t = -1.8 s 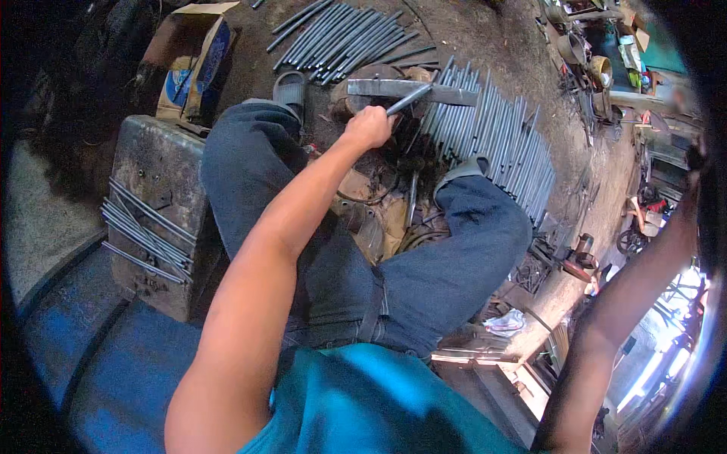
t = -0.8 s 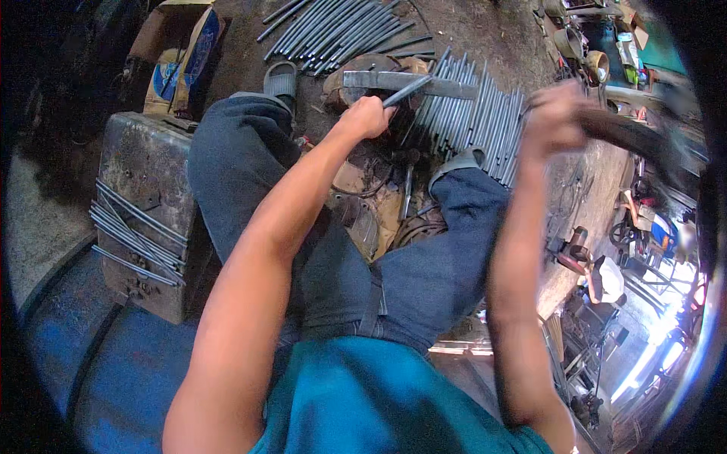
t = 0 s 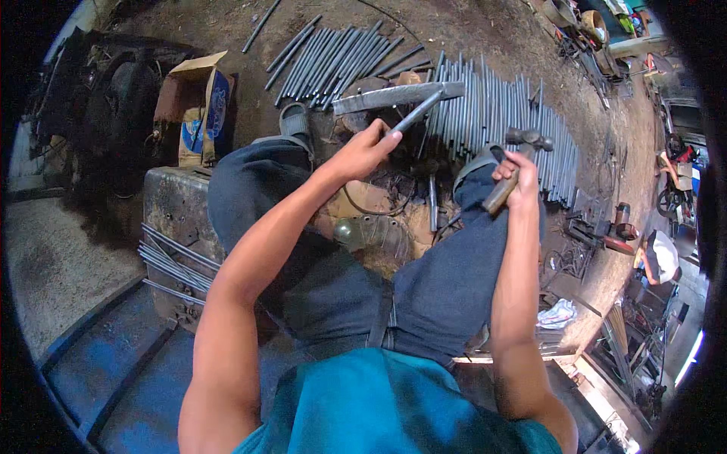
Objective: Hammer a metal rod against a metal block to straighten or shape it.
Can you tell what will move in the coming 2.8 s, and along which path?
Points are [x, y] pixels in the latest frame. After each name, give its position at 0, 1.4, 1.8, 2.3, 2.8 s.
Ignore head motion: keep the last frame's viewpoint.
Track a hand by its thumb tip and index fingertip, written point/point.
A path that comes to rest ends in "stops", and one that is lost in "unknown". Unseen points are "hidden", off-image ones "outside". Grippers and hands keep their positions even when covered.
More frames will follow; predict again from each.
ball-peen hammer with wooden handle: [517, 165] [470, 161] [457, 151] [471, 143] [482, 137]
grey metal rod: [398, 128] [393, 151] [418, 170] [409, 143] [386, 126]
left hand: [400, 137]/[388, 145] [395, 136]/[396, 162] [422, 154]/[423, 181] [398, 153]/[379, 171] [377, 137]/[359, 154]
right hand: [509, 150]/[515, 159] [460, 143]/[455, 145] [445, 141]/[431, 138] [458, 130]/[455, 129] [466, 133]/[471, 137]

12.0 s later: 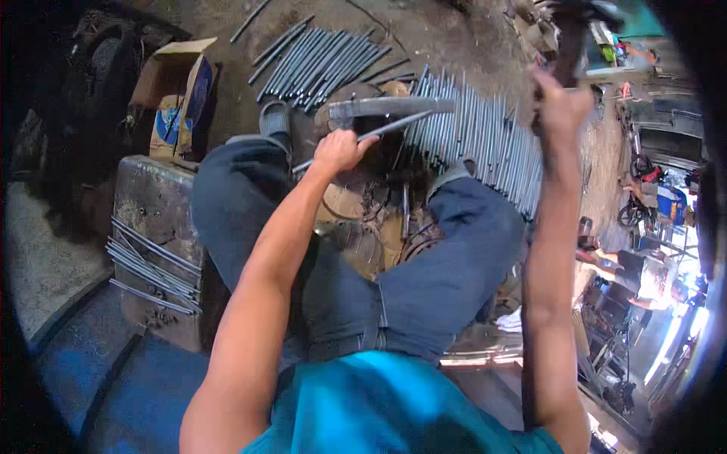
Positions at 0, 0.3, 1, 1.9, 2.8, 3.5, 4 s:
ball-peen hammer with wooden handle: [570, 48] [669, 129] [482, 151] [460, 166] [462, 164] [479, 114] [503, 101]
grey metal rod: [366, 137] [370, 131] [377, 125] [450, 186] [423, 149] [379, 130] [381, 131]
left hand: [379, 135]/[351, 144] [374, 133]/[346, 145] [371, 133]/[353, 136] [425, 201]/[403, 230] [403, 164]/[387, 197] [373, 142]/[352, 152] [376, 141]/[353, 153]

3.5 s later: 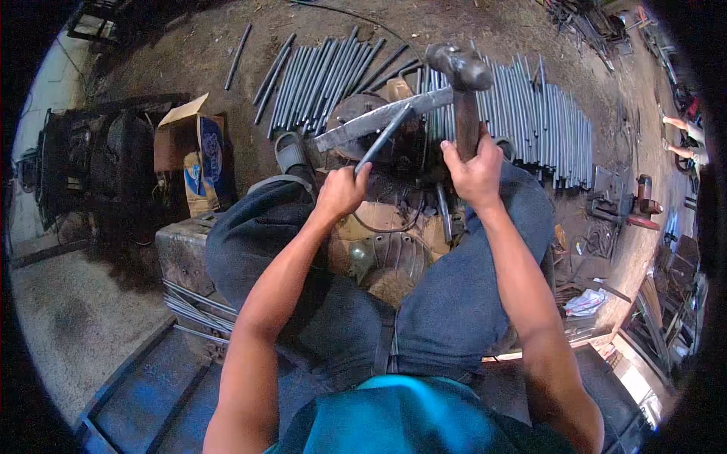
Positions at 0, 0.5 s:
ball-peen hammer with wooden handle: [465, 102] [479, 80]
right hand: [445, 146]/[456, 136] [453, 129]/[469, 129]

